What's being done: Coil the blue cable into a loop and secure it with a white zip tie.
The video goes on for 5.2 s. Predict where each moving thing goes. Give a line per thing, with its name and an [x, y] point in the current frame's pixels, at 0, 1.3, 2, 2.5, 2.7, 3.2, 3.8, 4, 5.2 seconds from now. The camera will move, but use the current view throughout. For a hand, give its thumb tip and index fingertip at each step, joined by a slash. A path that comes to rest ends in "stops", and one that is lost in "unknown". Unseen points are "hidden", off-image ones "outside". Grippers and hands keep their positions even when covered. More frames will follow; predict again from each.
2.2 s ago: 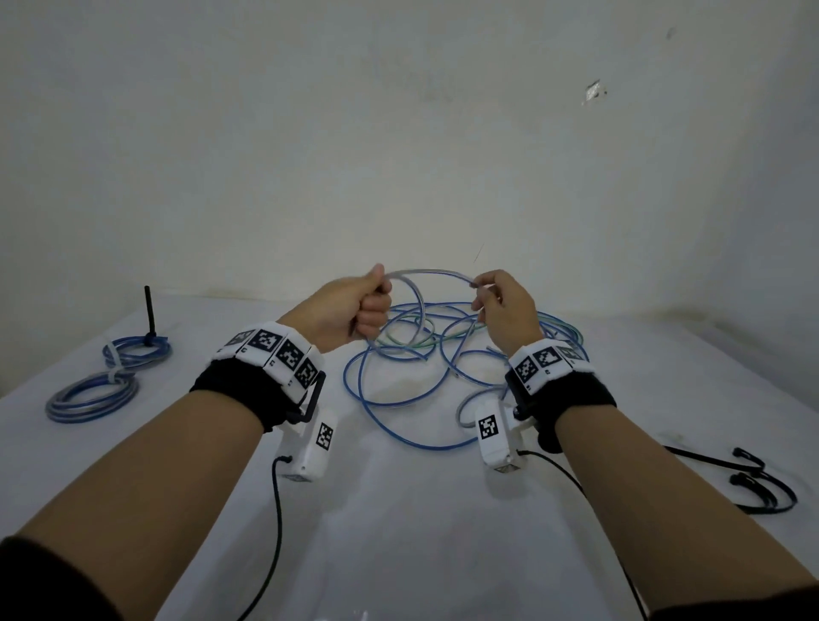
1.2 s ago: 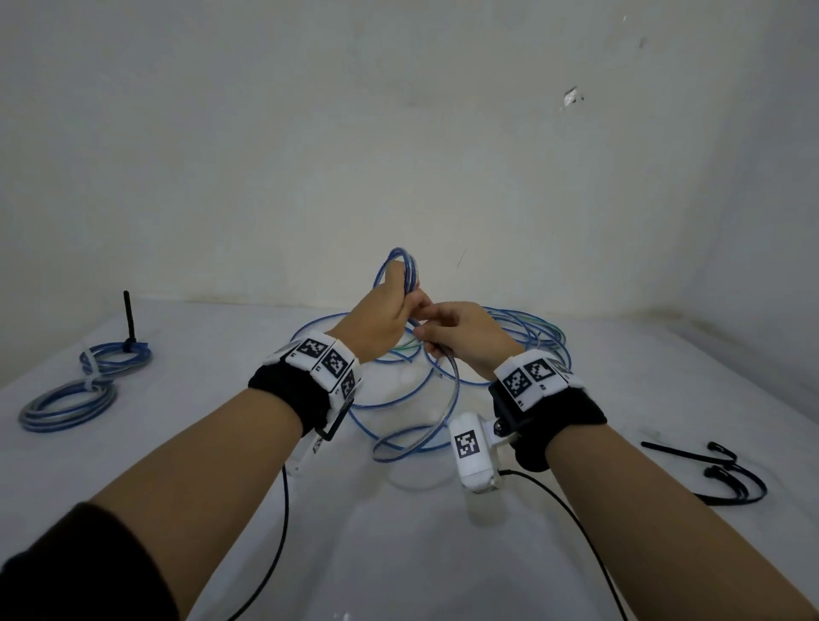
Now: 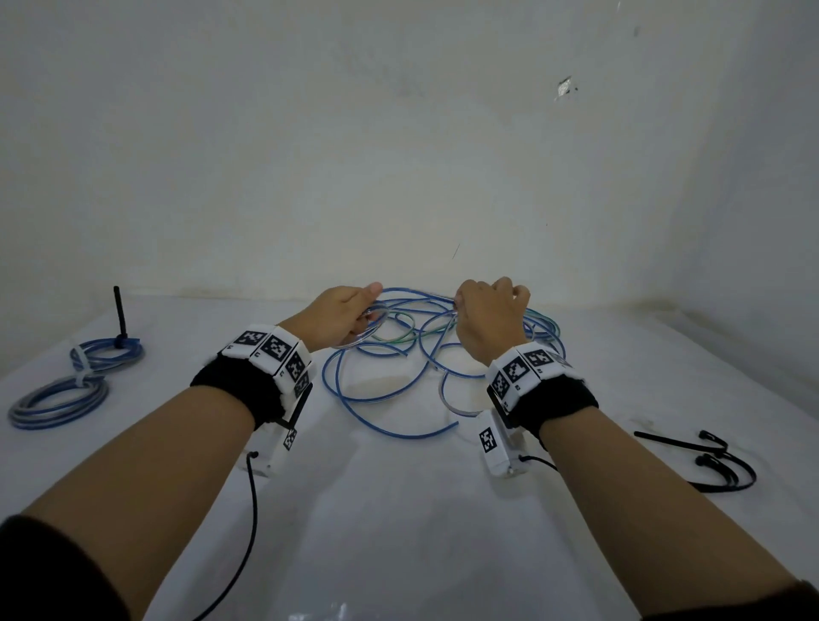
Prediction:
blue-grey cable: [379, 312] [367, 312] [377, 289] [351, 266] [345, 270] [387, 284] [395, 315] [392, 330] [404, 313]
left hand: [379, 281]/[372, 317] [363, 297]/[355, 329] [356, 234]/[363, 269] [322, 217]/[337, 228] [315, 221]/[328, 231] [367, 241]/[390, 264] [399, 262]/[398, 301] [393, 272]/[398, 308] [381, 276]/[398, 294]
right hand: [469, 303]/[462, 301] [469, 268]/[462, 256] [442, 299]/[430, 296] [434, 334]/[423, 337] [430, 348]/[405, 344] [412, 301]/[403, 339] [420, 293]/[411, 258] [415, 296]/[404, 281] [458, 289]/[444, 288]

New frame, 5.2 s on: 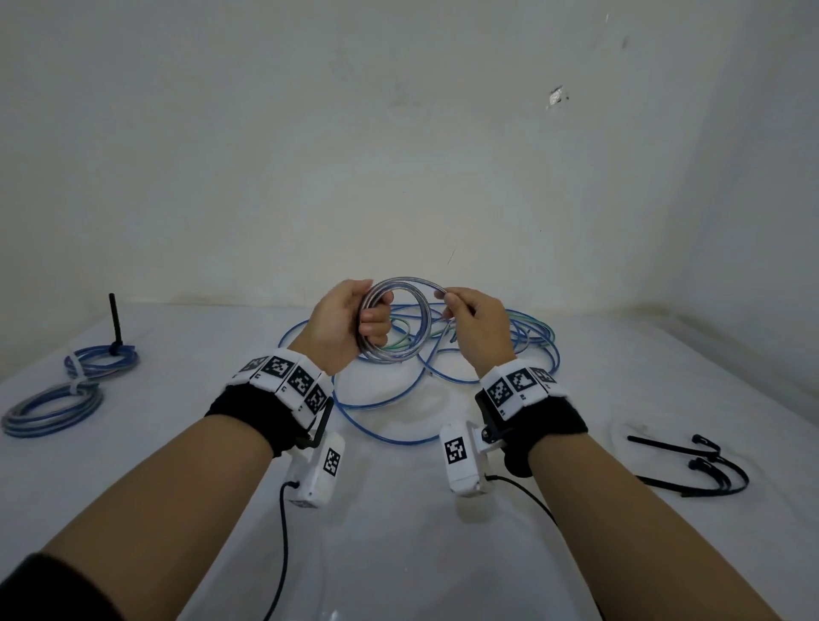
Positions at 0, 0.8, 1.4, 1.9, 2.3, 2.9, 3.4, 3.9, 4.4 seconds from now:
blue-grey cable: [397, 319] [388, 297] [391, 287] [392, 333] [402, 324] [430, 296] [421, 322] [428, 329] [435, 320]
left hand: [373, 282]/[390, 300] [360, 256]/[382, 267] [361, 251]/[394, 271] [375, 276]/[387, 301] [368, 269]/[385, 285] [381, 273]/[403, 277] [409, 276]/[407, 260] [418, 311]/[418, 263] [409, 310]/[416, 283]
right hand: [451, 295]/[436, 293] [438, 323]/[429, 322] [386, 329]/[392, 331] [409, 294]/[407, 280] [431, 289]/[422, 308] [469, 282]/[456, 292] [435, 287]/[425, 294] [439, 298]/[434, 302] [467, 287]/[461, 296]

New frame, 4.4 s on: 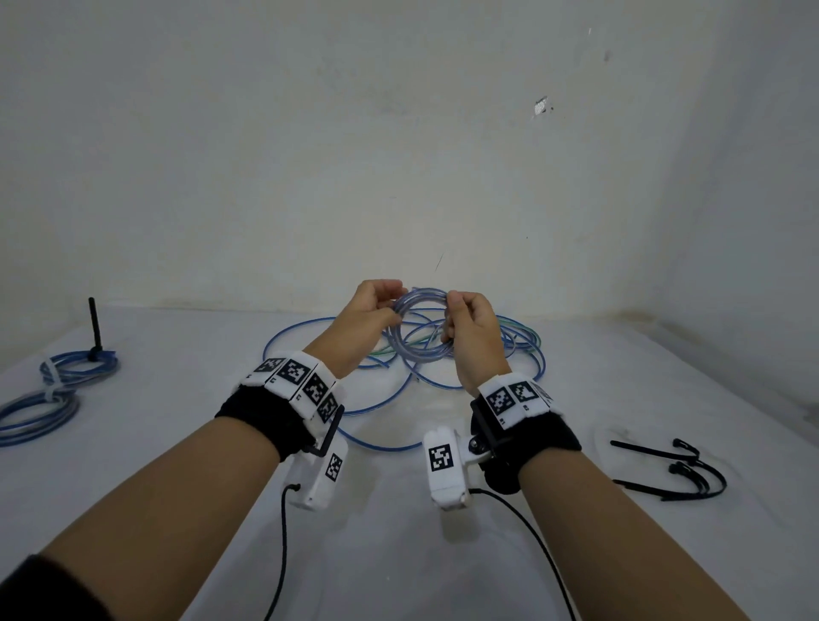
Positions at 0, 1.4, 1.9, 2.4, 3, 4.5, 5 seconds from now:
blue-grey cable: [420, 325] [506, 351] [544, 355] [581, 371] [658, 385] [469, 343] [395, 357]
white zip tie: hidden hidden hidden hidden hidden [522, 347] [414, 333]
left hand: [394, 316]/[401, 288] [502, 309]/[510, 327] [539, 310]/[543, 324] [576, 326]/[578, 335] [644, 339]/[659, 364] [455, 300]/[468, 325] [394, 313]/[400, 337]
right hand: [452, 293]/[446, 302] [517, 328]/[517, 314] [561, 323]/[559, 325] [589, 339]/[592, 334] [693, 342]/[672, 347] [530, 327]/[539, 316] [417, 337]/[424, 326]

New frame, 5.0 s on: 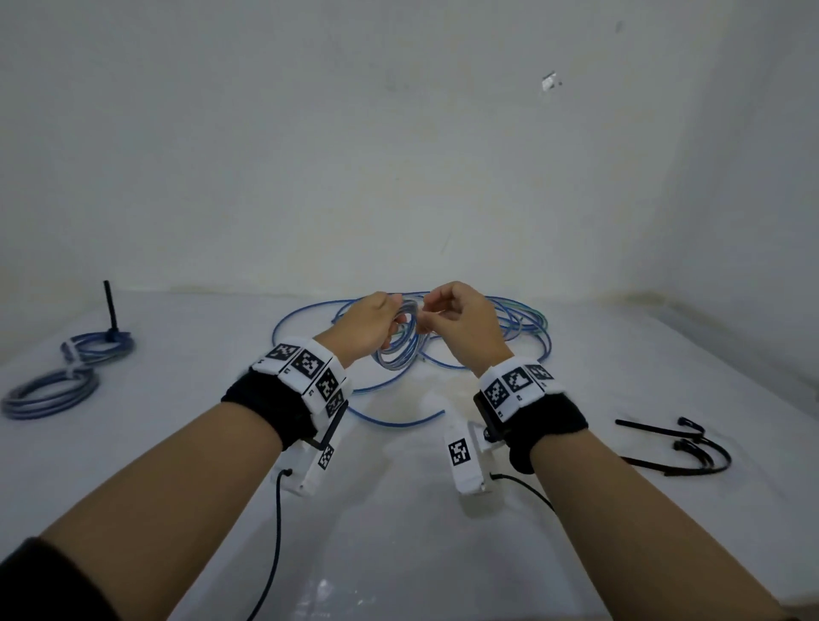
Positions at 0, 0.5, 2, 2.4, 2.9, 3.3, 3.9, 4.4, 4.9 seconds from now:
blue-grey cable: [399, 335] [393, 335] [383, 331] [379, 329] [381, 325] stops
white zip tie: [418, 311] [402, 314] [410, 290] [393, 291] [385, 285] [392, 285] [392, 284] [395, 288] [399, 304]
left hand: [398, 291]/[404, 315] [402, 303]/[393, 320] [374, 286]/[383, 311] [371, 286]/[371, 303] [373, 278]/[376, 298] [375, 277]/[389, 287] [382, 280]/[384, 280] [382, 285]/[388, 286] [385, 296]/[391, 295]
right hand: [421, 316]/[428, 304] [404, 324]/[412, 301] [409, 294]/[408, 293] [404, 292]/[401, 290] [405, 284]/[398, 290] [402, 287]/[400, 287] [399, 283]/[396, 300] [403, 287]/[402, 287] [404, 294]/[396, 298]

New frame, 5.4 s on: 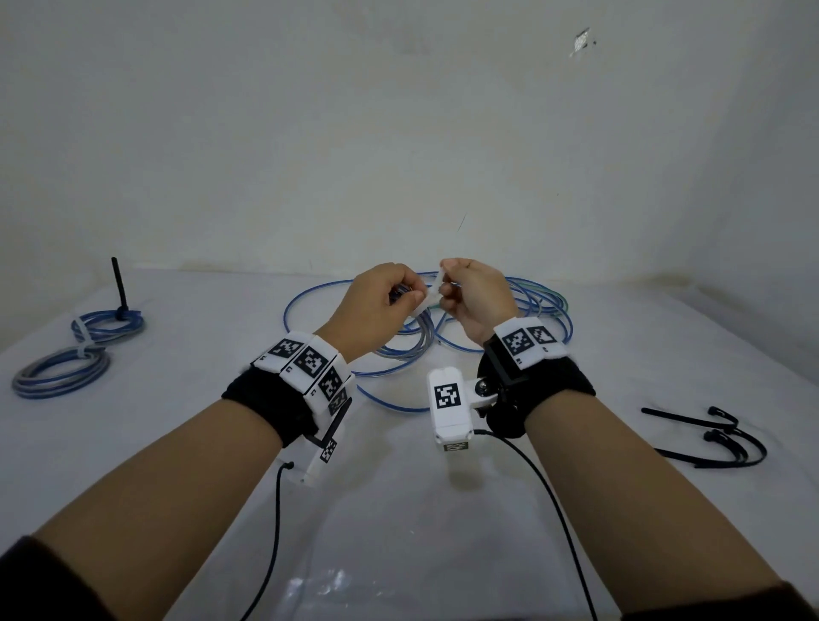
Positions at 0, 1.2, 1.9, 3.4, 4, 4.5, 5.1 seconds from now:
blue-grey cable: [402, 329] [409, 321] [407, 323] [396, 288] [390, 281] [386, 271] [394, 270]
white zip tie: [431, 292] [415, 279] [411, 280] [395, 249] [382, 241] [382, 233] [396, 233]
left hand: [415, 290]/[423, 291] [405, 266]/[409, 273] [401, 272]/[408, 280] [381, 243]/[381, 246] [369, 238]/[373, 240] [365, 227]/[369, 234] [380, 226]/[387, 232]
right hand: [446, 267]/[442, 267] [411, 252]/[410, 264] [407, 266]/[409, 269] [415, 245]/[398, 258] [409, 237]/[394, 259] [413, 232]/[392, 256] [428, 231]/[405, 246]

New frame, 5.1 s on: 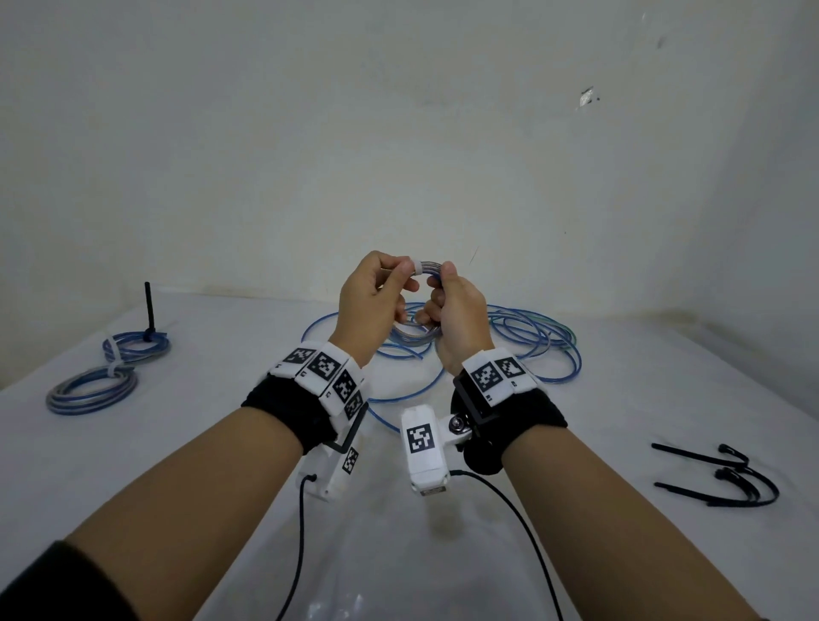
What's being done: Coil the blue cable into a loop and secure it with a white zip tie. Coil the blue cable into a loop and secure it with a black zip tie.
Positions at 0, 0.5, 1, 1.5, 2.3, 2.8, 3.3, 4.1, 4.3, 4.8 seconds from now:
blue-grey cable: [415, 302] [373, 304] [285, 305] [170, 303] [143, 333] stops
white zip tie: [417, 268] [370, 266] [279, 257] [174, 263] [156, 312] [156, 312] hidden hidden hidden hidden
long blue cable: [450, 353] [450, 353] [450, 353] [450, 353] [450, 353] [450, 353] [446, 349] [453, 335] [441, 334] [449, 331]
left hand: [404, 262]/[409, 267] [363, 268]/[377, 272] [264, 265]/[275, 277] [153, 291]/[160, 290] [123, 281]/[129, 285] [336, 298]/[332, 305] [426, 365]/[422, 370] [397, 256]/[353, 224] [374, 258]/[367, 273] [386, 222]/[410, 223]
right hand: [446, 267]/[425, 280] [383, 297]/[362, 289] [316, 284]/[302, 304] [195, 291]/[192, 303] [173, 317]/[181, 323] [379, 330]/[390, 337] [450, 439]/[449, 432] [419, 315]/[414, 322] [430, 277]/[414, 276] [443, 309]/[436, 302]

